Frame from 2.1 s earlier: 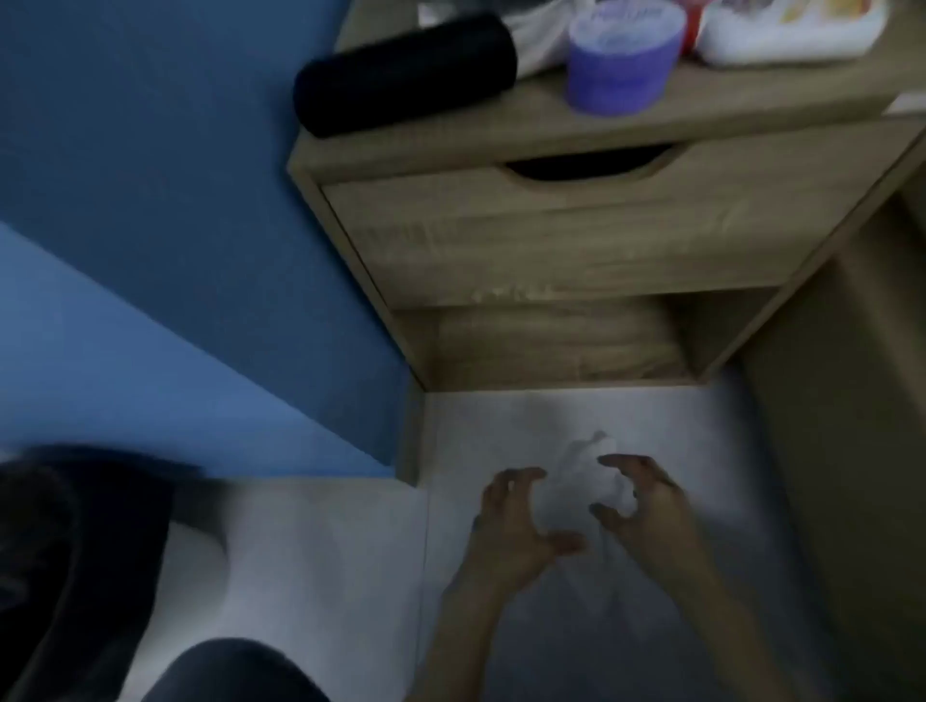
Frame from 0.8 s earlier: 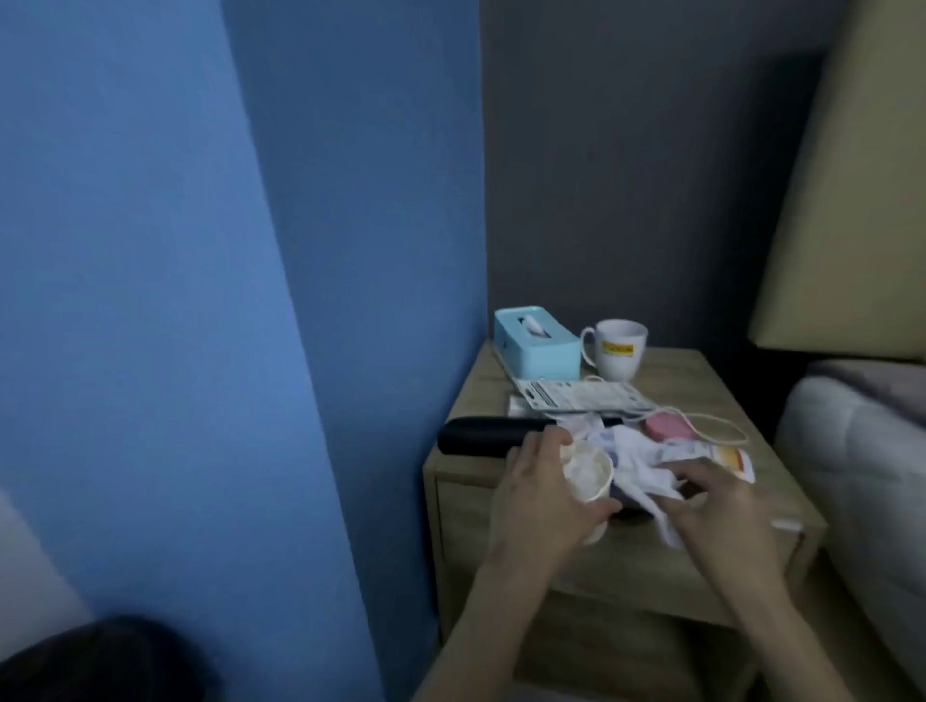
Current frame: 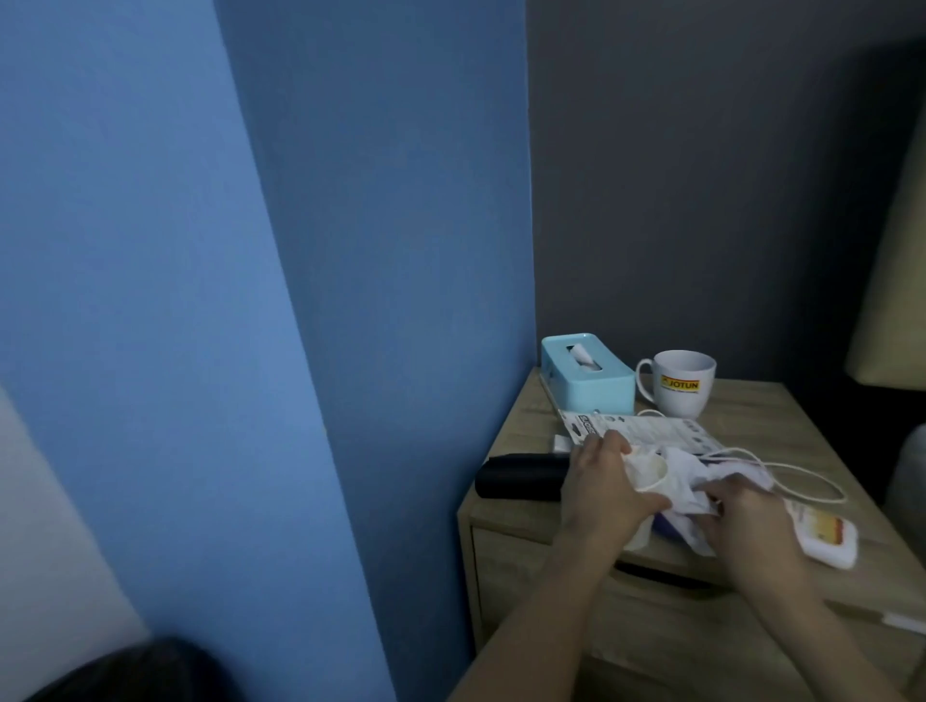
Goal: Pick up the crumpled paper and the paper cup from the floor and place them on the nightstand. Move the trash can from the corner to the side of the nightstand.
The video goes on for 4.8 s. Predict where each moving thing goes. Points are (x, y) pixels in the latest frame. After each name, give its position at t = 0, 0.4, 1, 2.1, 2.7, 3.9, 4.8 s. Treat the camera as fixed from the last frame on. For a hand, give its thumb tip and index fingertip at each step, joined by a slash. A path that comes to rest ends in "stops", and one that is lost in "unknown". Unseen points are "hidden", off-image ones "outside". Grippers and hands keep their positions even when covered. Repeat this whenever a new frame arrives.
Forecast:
crumpled white paper: (694, 485) (703, 457) (697, 488) stops
white paper cup: (644, 482) (647, 465) (625, 474) stops
trash can with black liner: (137, 674) (137, 674) (137, 674) (137, 674) (137, 674) outside outside
left hand: (667, 495)/(630, 445) (684, 489)/(634, 418) (612, 620)/(607, 533) (545, 62)/(606, 103) unknown
right hand: (705, 518)/(700, 501) (694, 493)/(697, 464) (682, 581)/(708, 548) outside unknown

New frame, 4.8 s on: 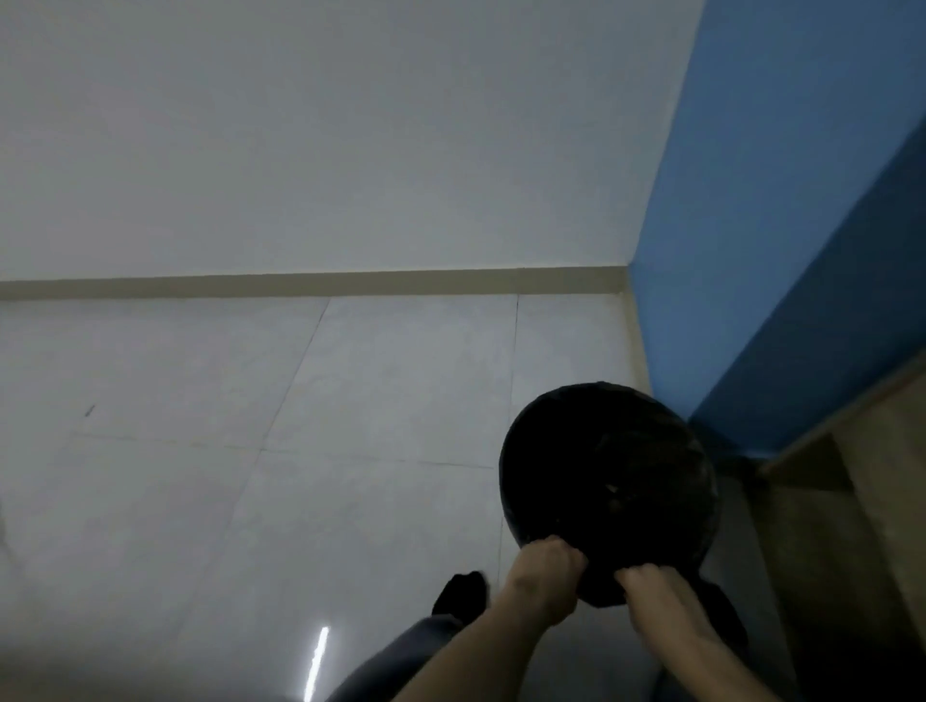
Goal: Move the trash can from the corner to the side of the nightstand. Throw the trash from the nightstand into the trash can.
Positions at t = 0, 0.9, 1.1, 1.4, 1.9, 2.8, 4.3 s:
white paper cup: outside outside outside outside outside outside (841, 405)
trash can with black liner: (608, 489) (614, 521) stops
left hand: (566, 581)/(572, 571) outside outside outside outside outside outside/(879, 414)
right hand: (634, 589)/(622, 605) outside outside outside outside outside outside

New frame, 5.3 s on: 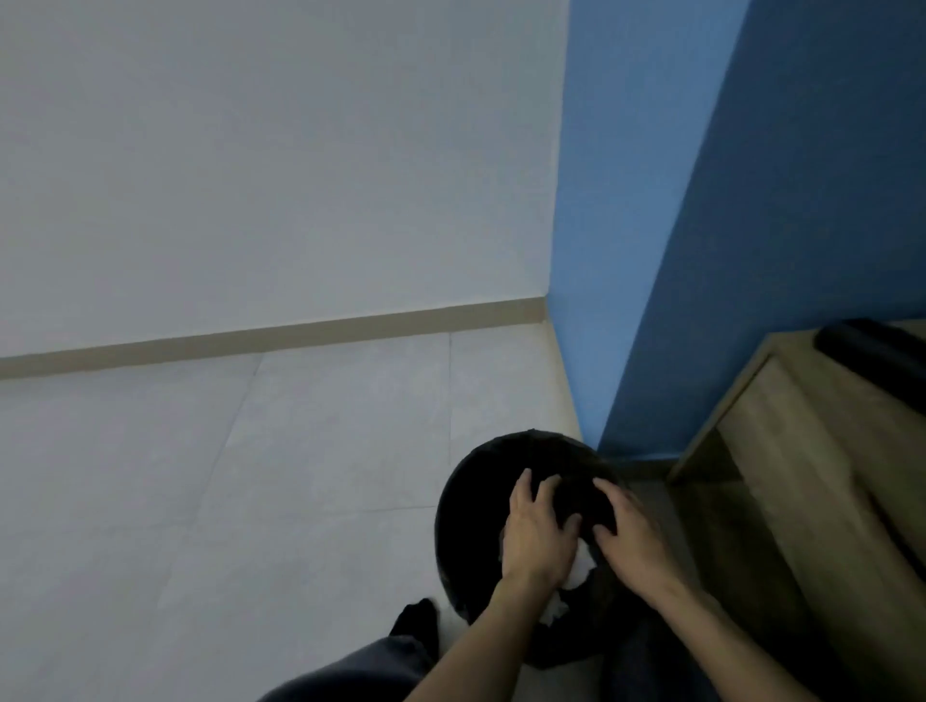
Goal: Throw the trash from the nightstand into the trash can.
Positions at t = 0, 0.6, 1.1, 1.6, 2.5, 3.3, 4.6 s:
trash can with black liner: (528, 538) (528, 538) (528, 538) (528, 538) (528, 538) (552, 543) (518, 436)
scissors packaging card: outside outside outside outside (766, 439) (519, 566) (506, 397)
left hand: (577, 507)/(557, 465) outside/(898, 453) outside/(917, 449) outside/(917, 461) (759, 466)/(755, 450) (511, 567)/(511, 571) (527, 545)/(521, 486)
right hand: (598, 524)/(600, 474) outside outside outside (907, 523)/(889, 545) (584, 648)/(578, 610) (556, 492)/(549, 484)

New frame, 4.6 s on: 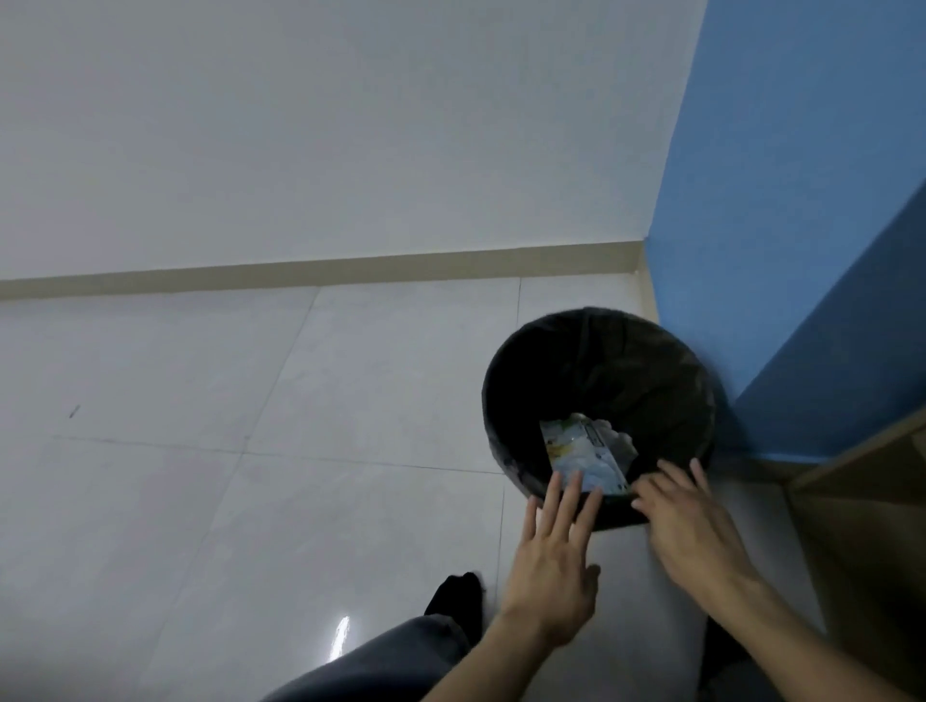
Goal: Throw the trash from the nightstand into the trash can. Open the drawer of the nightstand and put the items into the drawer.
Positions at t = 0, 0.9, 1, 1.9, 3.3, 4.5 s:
trash can with black liner: (599, 415) (589, 331) stops
left hand: (600, 557)/(598, 482) (699, 482)/(742, 440) (830, 546)/(887, 502) outside outside outside
right hand: (645, 495)/(634, 482) (915, 530)/(897, 467) outside outside unknown

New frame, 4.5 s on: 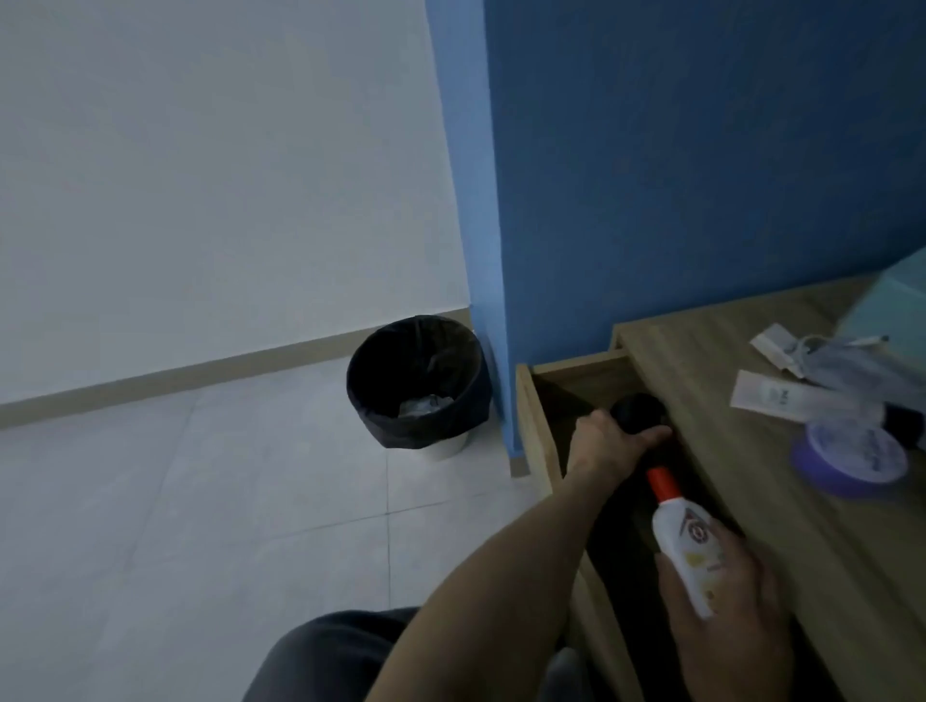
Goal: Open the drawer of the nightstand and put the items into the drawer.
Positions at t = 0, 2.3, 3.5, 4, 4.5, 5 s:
black oblong case: (637, 417) (543, 464) stops
white bottle with red cap: (689, 547) (591, 457) stops
purple round jar: (849, 456) (865, 459) (580, 529) hidden hidden hidden
pink round container: hidden outside (614, 511) hidden hidden hidden
left hand: (661, 436)/(614, 431) (908, 494)/(857, 424) (576, 532)/(526, 508) unknown
right hand: (663, 547)/(696, 530) outside (603, 543)/(620, 503) unknown

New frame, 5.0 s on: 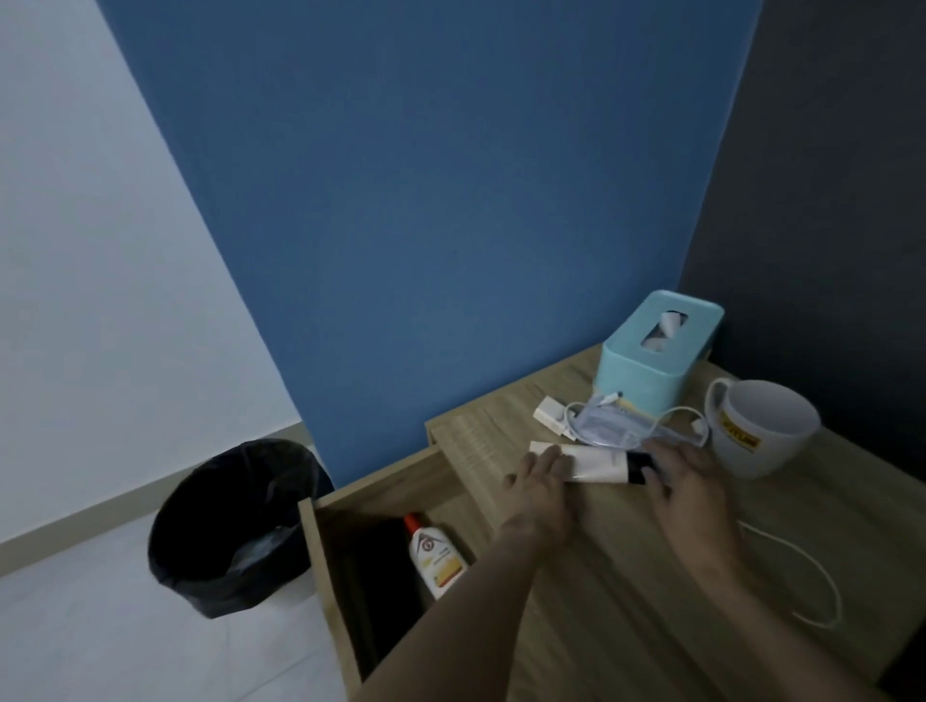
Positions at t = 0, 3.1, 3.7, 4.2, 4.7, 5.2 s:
white tube with black cap: (590, 463) hidden hidden hidden hidden outside
face mask in clear packet: (629, 427) (618, 443) (623, 440) (602, 468) (600, 516) (534, 538)
left hand: (566, 497)/(568, 451) (582, 479)/(556, 435) (625, 527)/(591, 479) (602, 505)/(583, 472) (595, 523)/(563, 463) (504, 525)/(495, 482)
right hand: (649, 469)/(647, 443) (646, 478)/(645, 456) (641, 481)/(646, 439) (599, 516)/(624, 463) (578, 580)/(618, 459) (508, 567)/(542, 487)

